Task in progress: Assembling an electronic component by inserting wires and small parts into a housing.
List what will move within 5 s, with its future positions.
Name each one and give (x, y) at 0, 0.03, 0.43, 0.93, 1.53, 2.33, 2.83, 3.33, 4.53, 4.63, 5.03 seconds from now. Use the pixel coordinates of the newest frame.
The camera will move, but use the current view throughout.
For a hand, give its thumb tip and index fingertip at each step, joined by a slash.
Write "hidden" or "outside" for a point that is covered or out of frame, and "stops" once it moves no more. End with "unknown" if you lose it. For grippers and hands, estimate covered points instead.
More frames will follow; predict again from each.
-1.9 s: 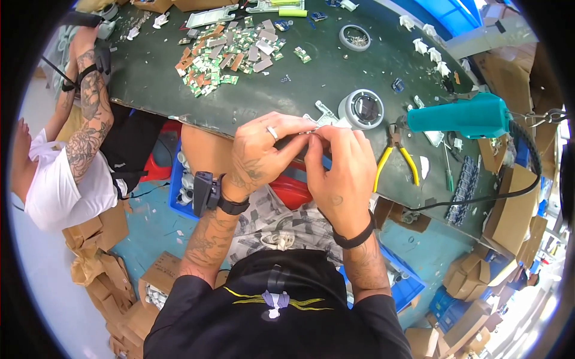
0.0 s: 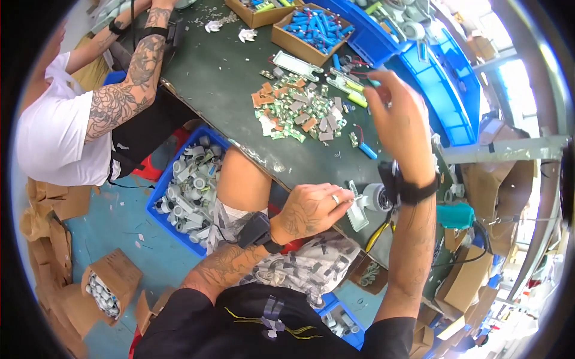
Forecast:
blue battery with wires: hidden hidden hidden (375, 9) (377, 227) hidden hidden hidden hidden hidden (358, 225)
small green circuit board: hidden hidden hidden hidden (350, 195) (346, 199) (344, 202) stops
left hand: (346, 204)/(349, 197) (347, 204)/(349, 197) (351, 202)/(351, 196) (352, 203)/(353, 196) (344, 201)/(351, 190) (340, 202)/(348, 193) (341, 206)/(346, 196) (337, 204)/(344, 194) (330, 206)/(339, 200) stops
right hand: (364, 99)/(371, 88) (357, 84)/(361, 75) (313, 26)/(315, 24) (415, 8)/(402, 3) (364, 207)/(372, 199) (353, 206)/(361, 202) (353, 210)/(359, 205) (352, 206)/(357, 203) (344, 212)/(351, 209) stops

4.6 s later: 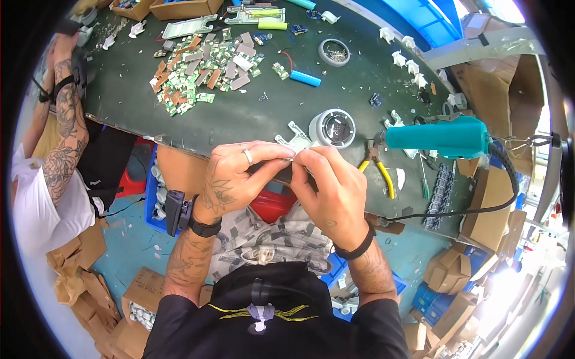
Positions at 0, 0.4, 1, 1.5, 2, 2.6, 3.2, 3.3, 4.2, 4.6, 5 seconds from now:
blue battery with wires: hidden (321, 176) (303, 186) (288, 194) (291, 195) (293, 193) hidden hidden hidden (329, 179) (327, 185)
small green circuit board: (290, 158) (290, 153) (288, 143) (283, 140) (284, 144) (286, 146) (289, 147) (291, 149) (296, 149) (299, 157) (295, 156)
left hand: (278, 162)/(287, 153) (281, 159)/(287, 146) (287, 150)/(276, 137) (281, 147)/(276, 132) (280, 150)/(275, 133) (281, 151)/(281, 136) (284, 152)/(283, 137) (285, 153)/(286, 138) (288, 153)/(289, 137) (293, 164)/(297, 149) (290, 159)/(291, 152)
right hand: (297, 166)/(301, 160) (296, 163)/(301, 156) (292, 168)/(297, 149) (287, 177)/(293, 149) (289, 176)/(293, 151) (292, 175)/(294, 151) (287, 178)/(295, 152) (288, 178)/(296, 152) (293, 175)/(300, 153) (306, 166)/(310, 153) (306, 163)/(307, 157)

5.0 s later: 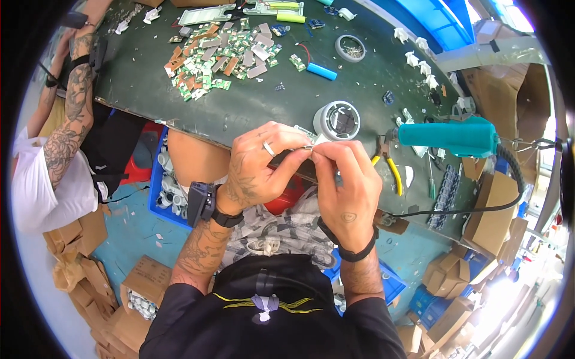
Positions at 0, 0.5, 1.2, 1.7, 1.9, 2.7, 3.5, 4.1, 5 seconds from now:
blue battery with wires: (339, 178) (342, 179) (340, 177) (342, 179) (342, 177) hidden hidden (369, 187) hidden
small green circuit board: (308, 147) (312, 146) (309, 142) (313, 145) (308, 141) (309, 137) (309, 142) (309, 133) hidden
left hand: (303, 150)/(305, 143) (305, 150)/(304, 143) (302, 149)/(300, 143) (302, 151)/(299, 145) (303, 147)/(301, 143) (307, 140)/(305, 139) (303, 144)/(300, 143) (298, 129)/(297, 132) (304, 124)/(302, 126)
right hand: (319, 155)/(321, 149) (324, 156)/(325, 152) (320, 156)/(323, 152) (320, 159)/(324, 154) (317, 156)/(322, 148) (319, 148)/(322, 143) (318, 158)/(320, 154) (352, 159)/(356, 158) outside

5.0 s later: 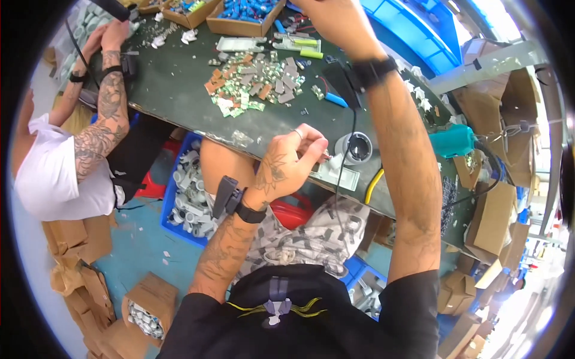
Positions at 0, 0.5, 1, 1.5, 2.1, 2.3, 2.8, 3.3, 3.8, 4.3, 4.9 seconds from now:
round white and grey housing: (354, 148) (354, 148) (354, 148) (354, 148) (354, 148) (354, 148) (353, 144) (330, 143) (324, 137) stops
long white plastic cover: (336, 174) (336, 174) (336, 174) (336, 174) (326, 183) (388, 192) (407, 174) stops
small green circuit board: hidden hidden (322, 152) (317, 115) stops
green-handled screwdriver: (433, 192) (433, 192) (433, 192) (433, 192) (433, 192) (433, 192) (433, 192) (433, 192) (433, 192) (340, 157) (339, 154)
left hand: (326, 142)/(324, 145) (318, 139)/(318, 139) (310, 147)/(311, 142) (312, 126)/(311, 108) (297, 182)/(307, 168) (296, 149)/(309, 128) (336, 159)/(358, 126) (321, 158)/(329, 118) (317, 141)/(327, 114) (323, 130)/(324, 111) (329, 167)/(332, 114)
right hand: outside (334, 188)/(342, 183) (325, 162)/(332, 158) (334, 168)/(342, 160) (329, 205)/(336, 198) (372, 213)/(389, 207) (405, 185)/(420, 177) (409, 219)/(412, 210) (444, 197)/(446, 195) (349, 186)/(352, 154) (347, 186)/(351, 149)

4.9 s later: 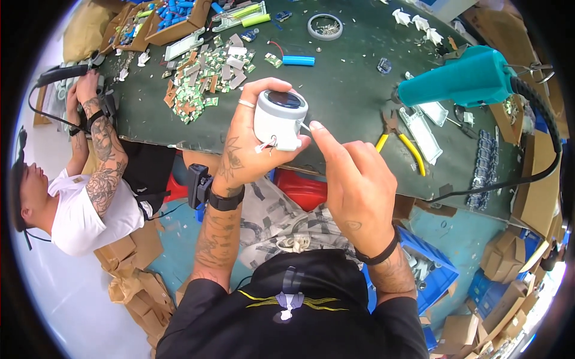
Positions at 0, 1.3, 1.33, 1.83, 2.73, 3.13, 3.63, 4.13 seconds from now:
round white and grey housing: (280, 117) (288, 123) (289, 123) (274, 126) (308, 101) (275, 114) (285, 112) (282, 111)
green-handled screwdriver: (308, 129) (316, 134) (317, 134) (302, 131) (360, 119) (340, 120) (311, 123) (309, 121)
left hand: (305, 147)/(287, 82) (308, 142)/(286, 88) (309, 141)/(287, 88) (299, 147)/(278, 90) (337, 126)/(302, 64) (308, 129)/(283, 84) (313, 127)/(289, 85) (311, 125)/(286, 83)
right hand: (331, 166)/(314, 122) (334, 165)/(327, 135) (335, 164)/(328, 135) (341, 156)/(319, 126) (356, 141)/(358, 116) (333, 151)/(307, 120) (345, 158)/(317, 128) (345, 157)/(316, 127)

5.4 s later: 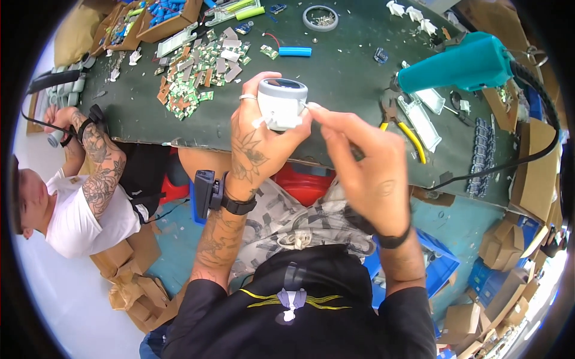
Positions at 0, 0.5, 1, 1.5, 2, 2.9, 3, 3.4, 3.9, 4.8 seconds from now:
green-handled screwdriver: (308, 108) (303, 108) (297, 101) (298, 100) (310, 117) (301, 103) (301, 103) (306, 104) (316, 117) (302, 97)
left hand: (307, 112)/(279, 73) (309, 111)/(274, 74) (307, 107)/(267, 73) (304, 105)/(266, 73) (306, 118)/(282, 73) (307, 113)/(270, 69) (305, 113)/(269, 69) (306, 110)/(276, 66) (308, 115)/(278, 68) (303, 106)/(267, 68)
right hand: (332, 133)/(318, 109) (323, 142)/(307, 109) (308, 137)/(300, 105) (311, 133)/(304, 106) (334, 149)/(323, 126) (323, 139)/(310, 106) (317, 139)/(305, 107) (314, 128)/(306, 104) (325, 128)/(312, 104) (315, 119)/(311, 103)

